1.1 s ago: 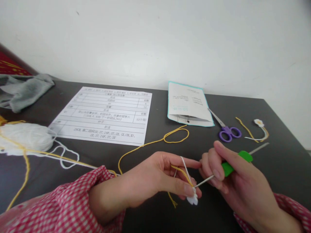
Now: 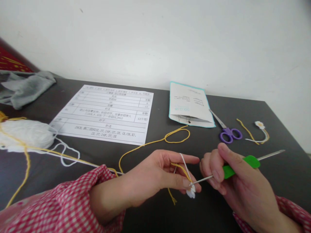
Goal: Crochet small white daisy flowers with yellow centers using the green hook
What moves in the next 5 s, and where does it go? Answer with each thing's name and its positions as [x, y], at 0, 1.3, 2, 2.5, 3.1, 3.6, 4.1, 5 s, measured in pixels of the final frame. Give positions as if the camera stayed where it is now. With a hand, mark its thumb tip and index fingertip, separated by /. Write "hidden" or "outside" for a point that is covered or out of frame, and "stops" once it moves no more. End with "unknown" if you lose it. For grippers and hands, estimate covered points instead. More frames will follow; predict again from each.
green crochet hook: [240, 166] [222, 160] [235, 162] [237, 165] [251, 175] [222, 161] [230, 160] [259, 195]
unfinished crochet daisy with yarn strands: [191, 190] [189, 170] [188, 171] [187, 174] [188, 189] [195, 198] [194, 191] [188, 193]
left hand: [200, 188]/[204, 162] [202, 168]/[195, 147] [201, 167]/[194, 146] [202, 170]/[195, 148] [205, 190]/[199, 160] [203, 199]/[207, 172] [203, 190]/[203, 166] [204, 194]/[200, 168]
right hand: [221, 143]/[219, 182] [213, 138]/[211, 164] [220, 137]/[218, 168] [220, 140]/[216, 170] [218, 150]/[218, 187] [202, 145]/[216, 178] [210, 141]/[220, 174] [232, 166]/[225, 206]

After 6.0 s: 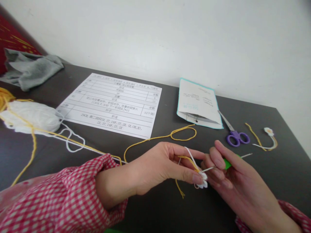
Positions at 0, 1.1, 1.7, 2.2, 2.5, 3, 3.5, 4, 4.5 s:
green crochet hook: [228, 163] [250, 165] [252, 166] [242, 188] [235, 203] [223, 198] [222, 196] [239, 194] [240, 197]
unfinished crochet daisy with yarn strands: [202, 180] [200, 176] [199, 176] [197, 166] [196, 167] [196, 170] [197, 177] [202, 182] [202, 183]
left hand: [219, 184]/[214, 157] [212, 174]/[208, 156] [211, 175]/[209, 156] [202, 163]/[204, 148] [193, 166]/[206, 169] [194, 169]/[204, 170] [197, 174]/[201, 182] [209, 186]/[213, 159] [217, 189]/[211, 155]
right hand: [215, 140]/[222, 169] [231, 140]/[229, 169] [233, 141]/[232, 173] unknown

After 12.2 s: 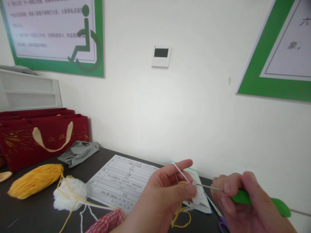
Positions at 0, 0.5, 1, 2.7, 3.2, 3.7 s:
green crochet hook: [259, 203] [263, 205] hidden hidden hidden [251, 200]
unfinished crochet daisy with yarn strands: [196, 195] [193, 198] [197, 195] [192, 192] [192, 193] [201, 199]
left hand: [203, 184]/[194, 162] [200, 184]/[193, 162] [213, 190]/[195, 162] [204, 181]/[192, 160] [203, 182]/[192, 161] [217, 194]/[196, 165]

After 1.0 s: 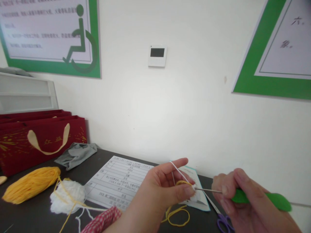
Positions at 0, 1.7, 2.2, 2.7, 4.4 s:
green crochet hook: hidden hidden hidden [245, 197] [251, 199]
left hand: [208, 189]/[191, 160] [199, 179]/[188, 159] [198, 180]/[188, 160] [211, 193]/[192, 164] [212, 194]/[191, 164]

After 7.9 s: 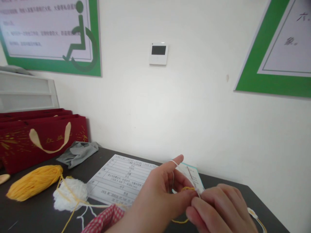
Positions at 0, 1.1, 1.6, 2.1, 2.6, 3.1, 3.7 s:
green crochet hook: hidden outside [209, 210] [297, 232] [212, 209] [292, 221] [205, 203]
unfinished crochet daisy with yarn strands: [196, 197] [203, 232] [197, 206] [202, 232] [201, 206] [198, 229] [200, 203]
left hand: [200, 196]/[183, 157] outside/[217, 201] [213, 208]/[195, 166] outside/[223, 210] [212, 222]/[206, 181] outside/[222, 209] [210, 203]/[195, 162]

